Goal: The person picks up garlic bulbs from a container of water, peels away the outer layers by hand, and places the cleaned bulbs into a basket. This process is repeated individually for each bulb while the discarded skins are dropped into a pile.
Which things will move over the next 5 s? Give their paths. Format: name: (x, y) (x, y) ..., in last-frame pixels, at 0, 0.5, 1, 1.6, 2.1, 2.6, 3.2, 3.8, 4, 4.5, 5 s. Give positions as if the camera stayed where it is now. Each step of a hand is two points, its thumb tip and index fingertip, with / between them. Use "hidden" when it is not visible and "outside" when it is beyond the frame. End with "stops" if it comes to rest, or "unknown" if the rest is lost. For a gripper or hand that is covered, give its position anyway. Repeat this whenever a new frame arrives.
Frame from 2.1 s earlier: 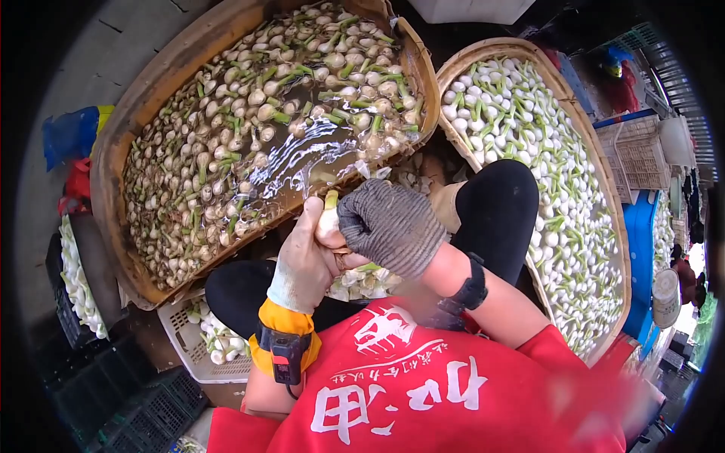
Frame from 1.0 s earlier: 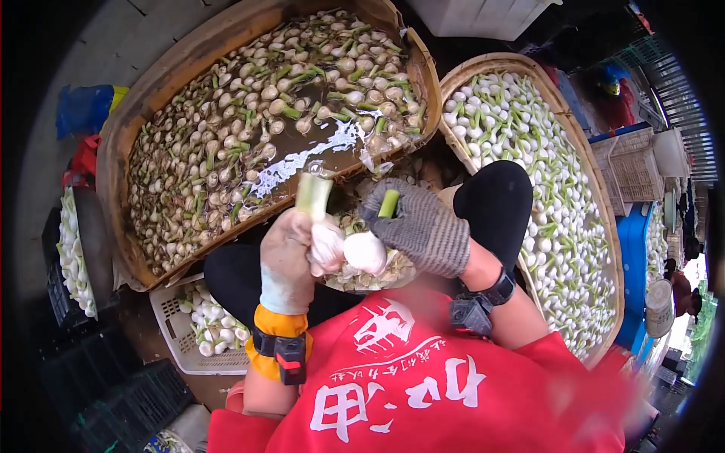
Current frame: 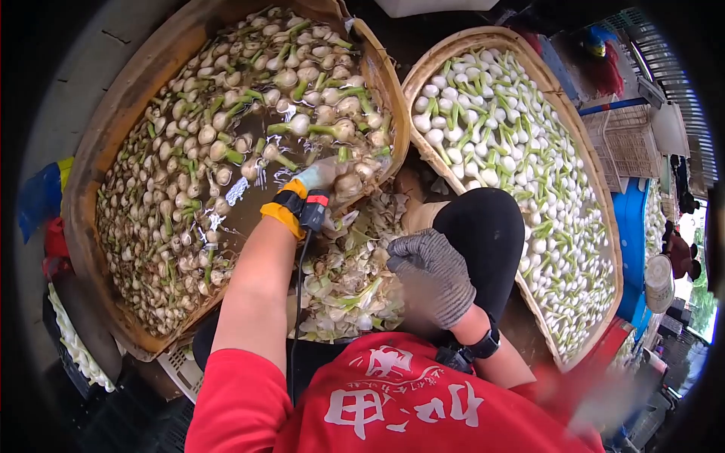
garlic bulb with green stalk: (348, 185) (288, 268) (305, 334) (335, 373) (386, 264) hidden hidden hidden hidden hidden hidden
garlic bulb with green stalk: hidden hidden hidden hidden hidden (298, 216) (285, 249) (291, 326) (306, 364) (332, 359) (352, 315)
left hand: (348, 162)/(349, 165) (242, 240)/(305, 244) (314, 353)/(321, 311) (311, 367)/(337, 347) (260, 330)/(274, 316) (269, 213)/(268, 213) (247, 249)/(299, 242) (272, 352)/(307, 323) (271, 375)/(316, 361) (320, 354)/(339, 354) (352, 343)/(312, 277)
right hand: (394, 264)/(398, 251) (325, 279)/(318, 261) (336, 342)/(333, 333) (323, 347)/(337, 321) (406, 267)/(418, 257) (489, 177)/(498, 159) (332, 277)/(327, 260) (316, 346)/(321, 335) (384, 189)/(398, 181) (311, 373)/(339, 338) (372, 324)/(374, 313)

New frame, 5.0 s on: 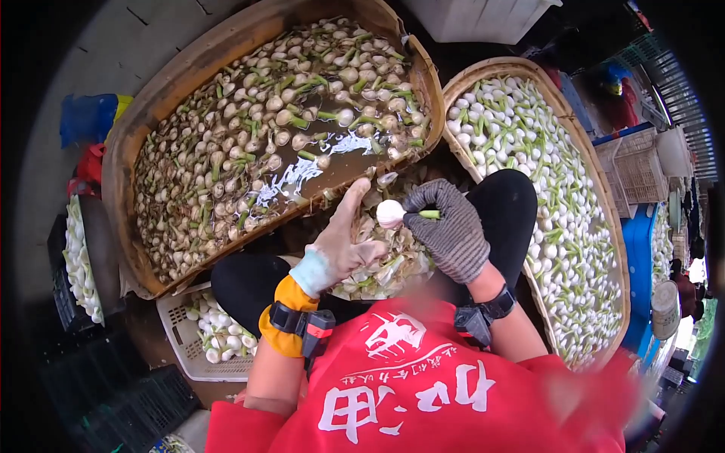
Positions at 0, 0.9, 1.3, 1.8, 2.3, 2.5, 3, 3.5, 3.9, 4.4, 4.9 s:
garlic bulb with green stalk: (321, 161) (321, 161) (329, 156) (327, 176) (336, 217) (342, 226) (340, 252) (352, 268) (357, 262) (340, 240) (340, 260)
left hand: (387, 249)/(364, 185) (160, 278)/(161, 274) (334, 158)/(336, 162) (301, 172)/(327, 167) (315, 197)/(344, 199) (316, 207)/(358, 217) (310, 234)/(361, 237) (348, 244)/(372, 249) (322, 254)/(365, 234) (347, 267)/(341, 209) (354, 290)/(347, 224)
right hand: (410, 220)/(414, 208) (367, 208)/(373, 194) (384, 201)/(387, 189) (351, 193)/(344, 179) (352, 235)/(352, 226) (355, 219)/(360, 214) (353, 241)/(351, 219) (374, 205)/(373, 196) (365, 234)/(359, 223) (364, 268)/(354, 235) (378, 249)/(381, 236)

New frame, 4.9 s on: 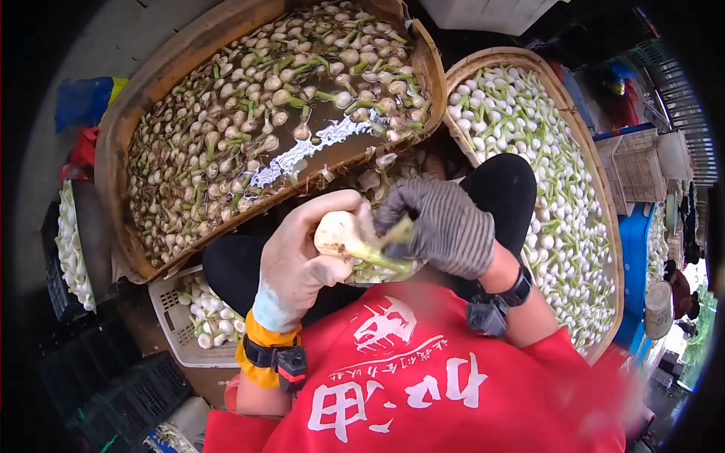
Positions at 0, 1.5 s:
left hand: (354, 268)/(347, 199) (292, 128)/(288, 131)
right hand: (380, 225)/(383, 213) (395, 208)/(389, 200)

